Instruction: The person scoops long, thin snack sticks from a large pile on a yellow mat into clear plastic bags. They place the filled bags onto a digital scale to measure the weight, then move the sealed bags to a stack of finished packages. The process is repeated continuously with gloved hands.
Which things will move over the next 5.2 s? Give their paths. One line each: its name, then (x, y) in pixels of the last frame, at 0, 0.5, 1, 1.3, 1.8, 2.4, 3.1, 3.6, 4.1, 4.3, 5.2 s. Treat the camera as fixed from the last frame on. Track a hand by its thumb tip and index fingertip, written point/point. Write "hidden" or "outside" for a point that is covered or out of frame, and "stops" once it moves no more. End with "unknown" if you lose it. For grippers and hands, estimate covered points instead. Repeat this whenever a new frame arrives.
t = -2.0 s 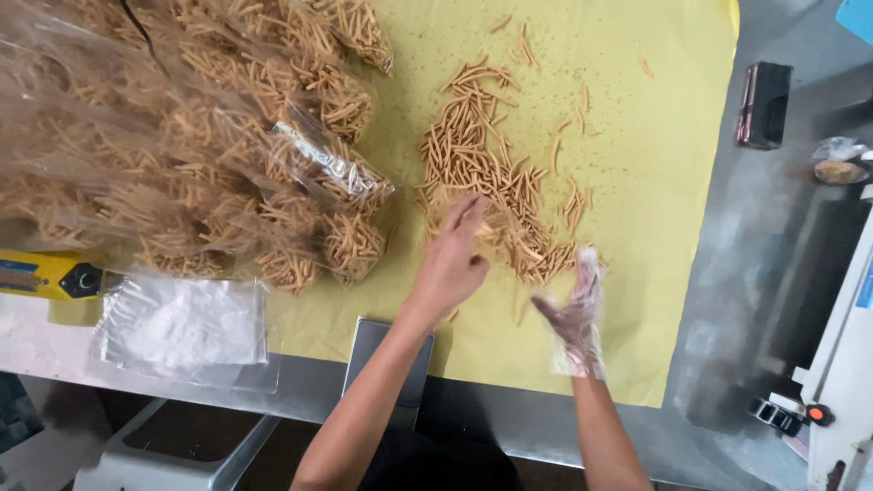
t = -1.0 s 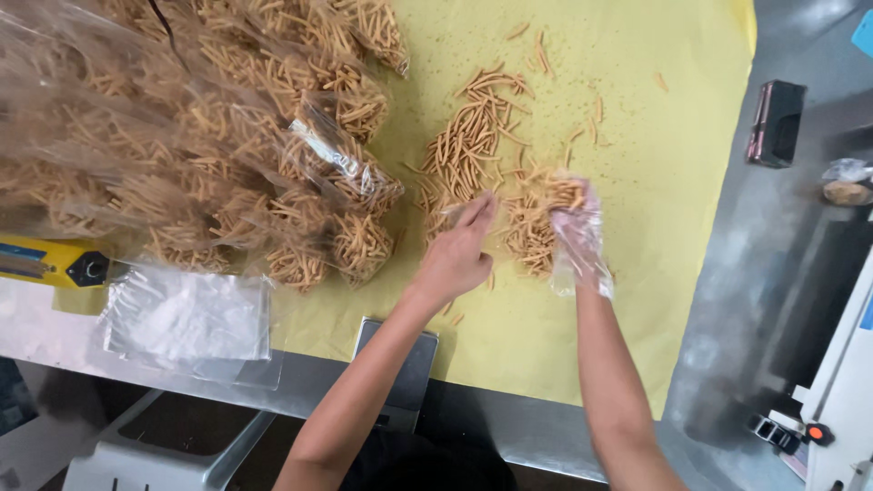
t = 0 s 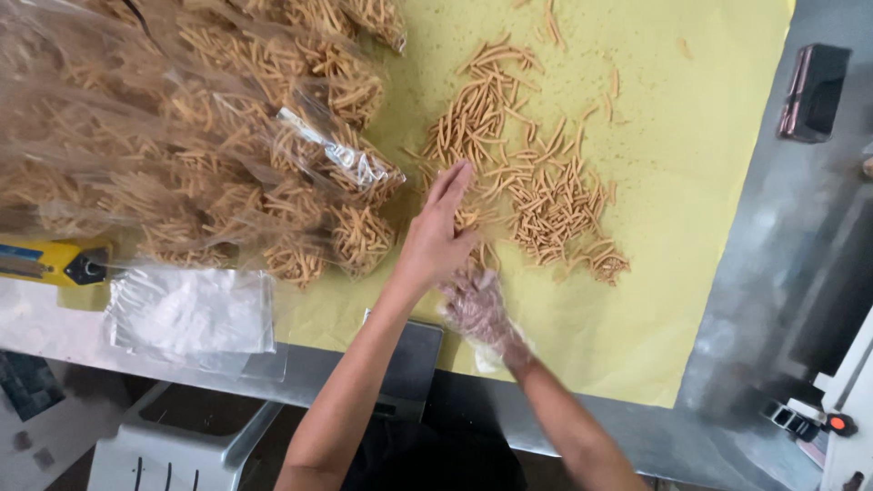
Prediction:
clear plastic snack bag: (457, 211) (452, 209) (478, 223) (479, 232) (473, 236) (463, 225) (462, 219) (464, 245) (466, 252) (456, 259) (434, 231)
bunch of loose snack sticks: (513, 164) (506, 158) (496, 149) (504, 155) (474, 147) (482, 131) (465, 144) (466, 145) (462, 162) (462, 162) (466, 123)
left hand: (469, 236)/(464, 165) (460, 232)/(465, 163) (471, 247)/(478, 178) (487, 266)/(503, 191) (488, 266)/(504, 189) (441, 249)/(465, 202) (449, 291)/(481, 227) (459, 292)/(469, 221) (467, 278)/(474, 213) (455, 290)/(477, 230) (441, 276)/(457, 214)
right hand: (449, 303)/(449, 274) (548, 187)/(594, 150) (510, 216)/(520, 192) (573, 196)/(600, 180) (533, 308)/(570, 256) (526, 153)/(571, 105) (456, 207)/(474, 152) (525, 183)/(530, 170) (481, 294)/(495, 254) (525, 278)/(566, 238) (517, 135)/(534, 119)

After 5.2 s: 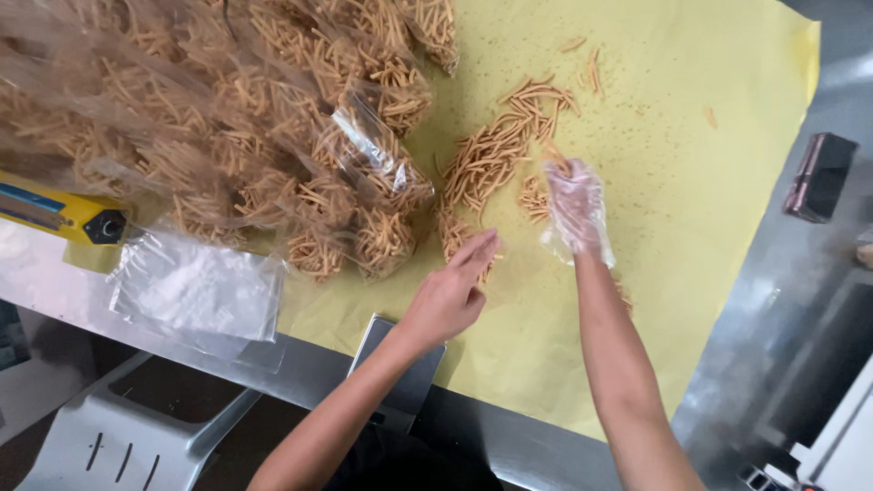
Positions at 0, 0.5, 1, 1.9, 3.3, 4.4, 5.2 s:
clear plastic snack bag: (471, 250) (489, 269) (425, 402) (380, 407) (373, 415) (360, 439) (361, 437)
left hand: (470, 293)/(496, 237) (490, 291)/(502, 232) (416, 428)/(444, 382) (374, 450)/(380, 401) (369, 458)/(371, 436) (316, 441)/(327, 413) (305, 445)/(311, 421)
right hand: (548, 171)/(566, 160) (540, 296)/(574, 265) (551, 371)/(568, 357) (509, 349)/(519, 334) (468, 384)/(471, 376) (417, 423)/(408, 401) (588, 221)/(595, 220)

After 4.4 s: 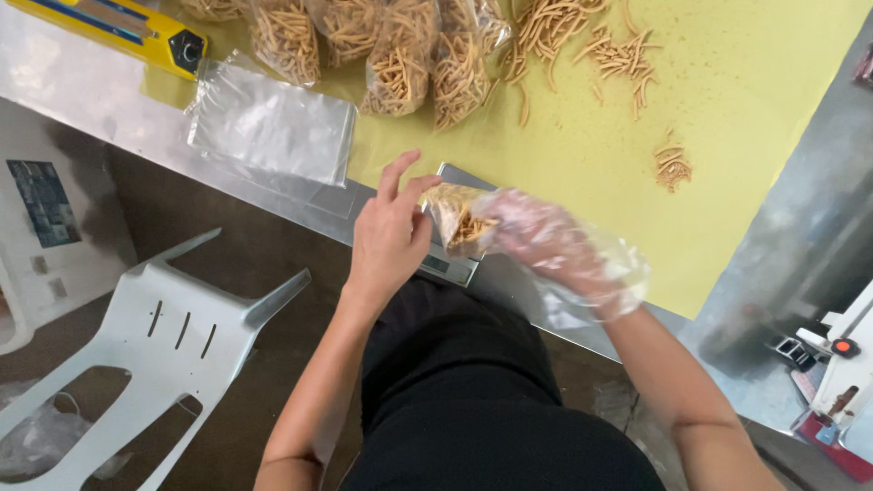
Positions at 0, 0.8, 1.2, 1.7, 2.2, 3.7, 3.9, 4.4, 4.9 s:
clear plastic snack bag: (461, 218) (462, 216) (462, 216) (461, 222) (454, 219) (454, 219) (473, 219) (468, 214) outside
left hand: (419, 217)/(436, 183) (407, 223)/(418, 192) (417, 219)/(430, 190) (430, 231)/(443, 202) (405, 230)/(415, 206) (370, 188)/(366, 172) (474, 213)/(484, 197) (475, 175)/(485, 175) outside
right hand: (501, 232)/(494, 210) (655, 91)/(662, 89) (602, 171)/(611, 155) (492, 239)/(487, 222) (569, 193)/(575, 183) (538, 231)/(549, 212) (531, 230)/(543, 213) (534, 239)/(545, 224) (545, 235)/(558, 222)

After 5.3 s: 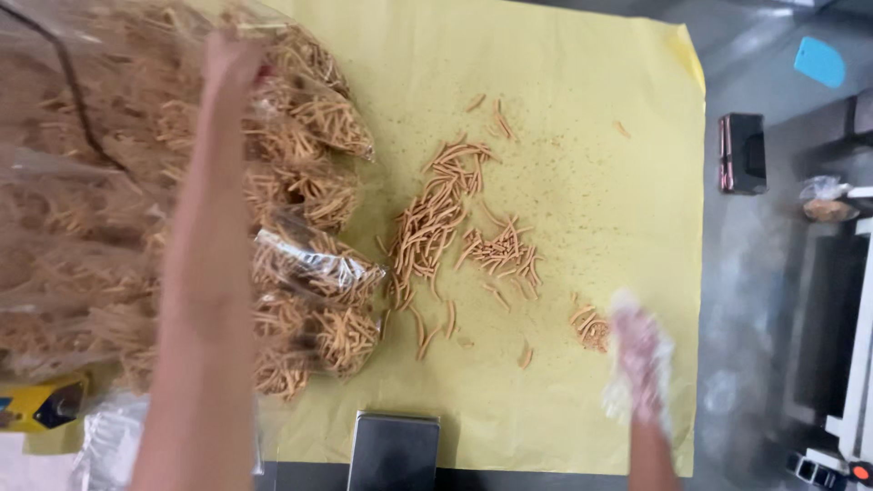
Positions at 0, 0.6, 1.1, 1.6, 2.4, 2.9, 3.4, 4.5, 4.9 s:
clear plastic snack bag: hidden hidden (165, 432) (164, 414) (171, 420) (59, 487) hidden (428, 386) (442, 386)
bunch of loose snack sticks: (447, 221) (447, 221) (443, 242) (475, 250) (470, 278) (470, 278) (470, 278) (474, 271) (525, 299)
left hand: (265, 41)/(254, 29) (221, 438)/(182, 424) (245, 442)/(222, 433) (225, 426)/(220, 426) (185, 413)/(176, 409) outside/(13, 457) outside (464, 367)/(455, 328) (482, 370)/(479, 332)
right hand: (588, 360)/(590, 342) (497, 121)/(505, 97) (377, 271)/(364, 232) (423, 297)/(413, 263) (459, 297)/(443, 304) (493, 327)/(486, 289) (479, 328)/(525, 327) (497, 293)/(503, 266) (553, 293)/(565, 276)

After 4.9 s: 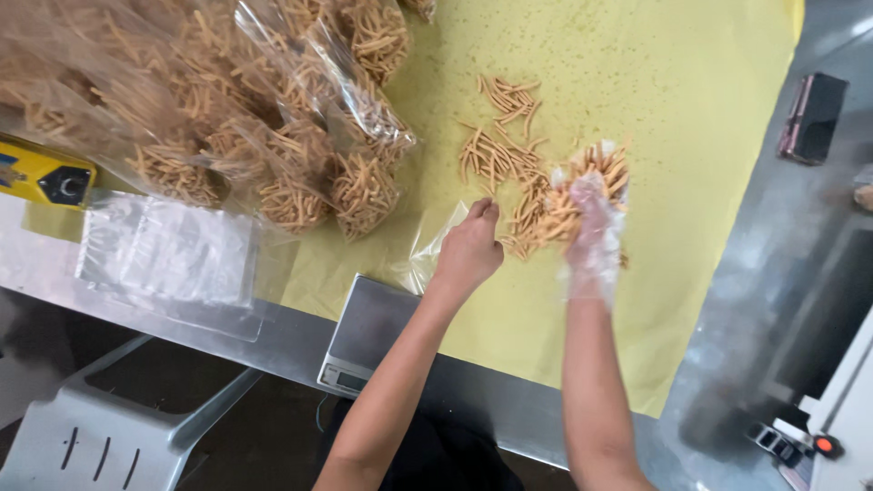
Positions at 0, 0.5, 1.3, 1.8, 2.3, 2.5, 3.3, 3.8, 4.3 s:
clear plastic snack bag: (445, 250) (465, 235) (443, 184) (438, 158) (438, 170) (450, 193) (461, 217) (431, 191) (427, 170)
bunch of loose snack sticks: (546, 184) (500, 149) (493, 133) (485, 120) (473, 152) (498, 157) (519, 179) (519, 179) (468, 145)
left hand: (488, 244)/(492, 206) (492, 251)/(491, 178) (428, 231)/(430, 156) (428, 217)/(437, 141) (440, 233)/(449, 160) (455, 235)/(467, 179) (470, 249)/(492, 172) (427, 244)/(435, 186) (414, 242)/(440, 181)
right hand: (574, 188)/(589, 176) (475, 267)/(521, 189) (492, 193)/(557, 154) (474, 106)/(505, 44) (459, 178)/(461, 136) (491, 174)/(499, 149) (533, 249)/(576, 199) (488, 228)/(552, 194) (447, 153)/(462, 85)

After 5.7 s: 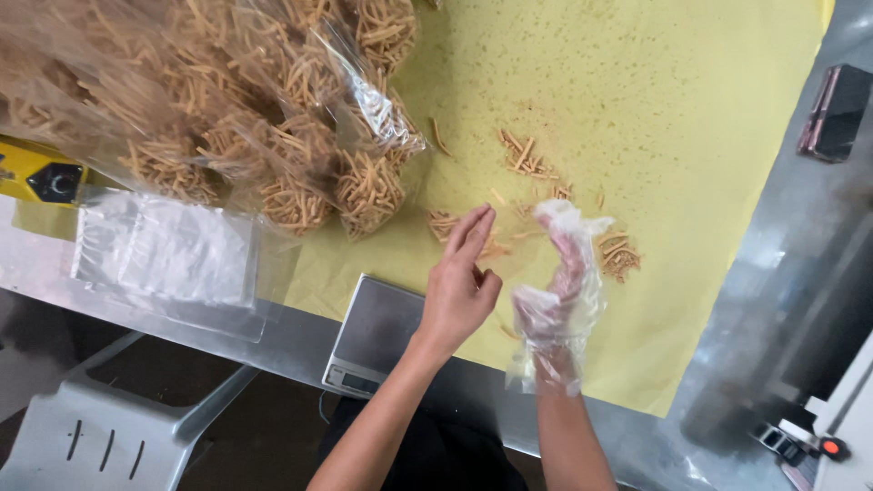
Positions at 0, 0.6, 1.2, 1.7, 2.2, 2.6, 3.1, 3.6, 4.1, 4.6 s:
clear plastic snack bag: (467, 235) (445, 226) (447, 223) (449, 225) (454, 225) (473, 236) (485, 230) (472, 218) (473, 213) (460, 220)
bunch of loose snack sticks: (535, 175) (535, 175) (451, 127) (505, 152) (562, 217) hidden hidden hidden hidden hidden
small clump of broken snack sticks: (618, 255) (618, 255) (618, 255) (618, 255) (616, 247) (615, 240) (595, 226) (607, 139) (534, 171) (611, 172)
left hand: (487, 275)/(490, 209) (449, 300)/(468, 235) (448, 296)/(465, 229) (453, 290)/(470, 221) (480, 269)/(489, 205) (487, 277)/(490, 212) (494, 271)/(500, 205) (480, 263)/(485, 197) (478, 260)/(491, 194) (484, 266)/(495, 201)
right hand: (515, 272)/(563, 227) (501, 261)/(565, 238) (422, 175)/(435, 105) (493, 158)/(494, 151) (598, 199)/(598, 194) (613, 254)/(643, 236) (566, 226)/(615, 209) (586, 128)/(629, 104) (521, 178)/(522, 167) (631, 132)/(641, 128)

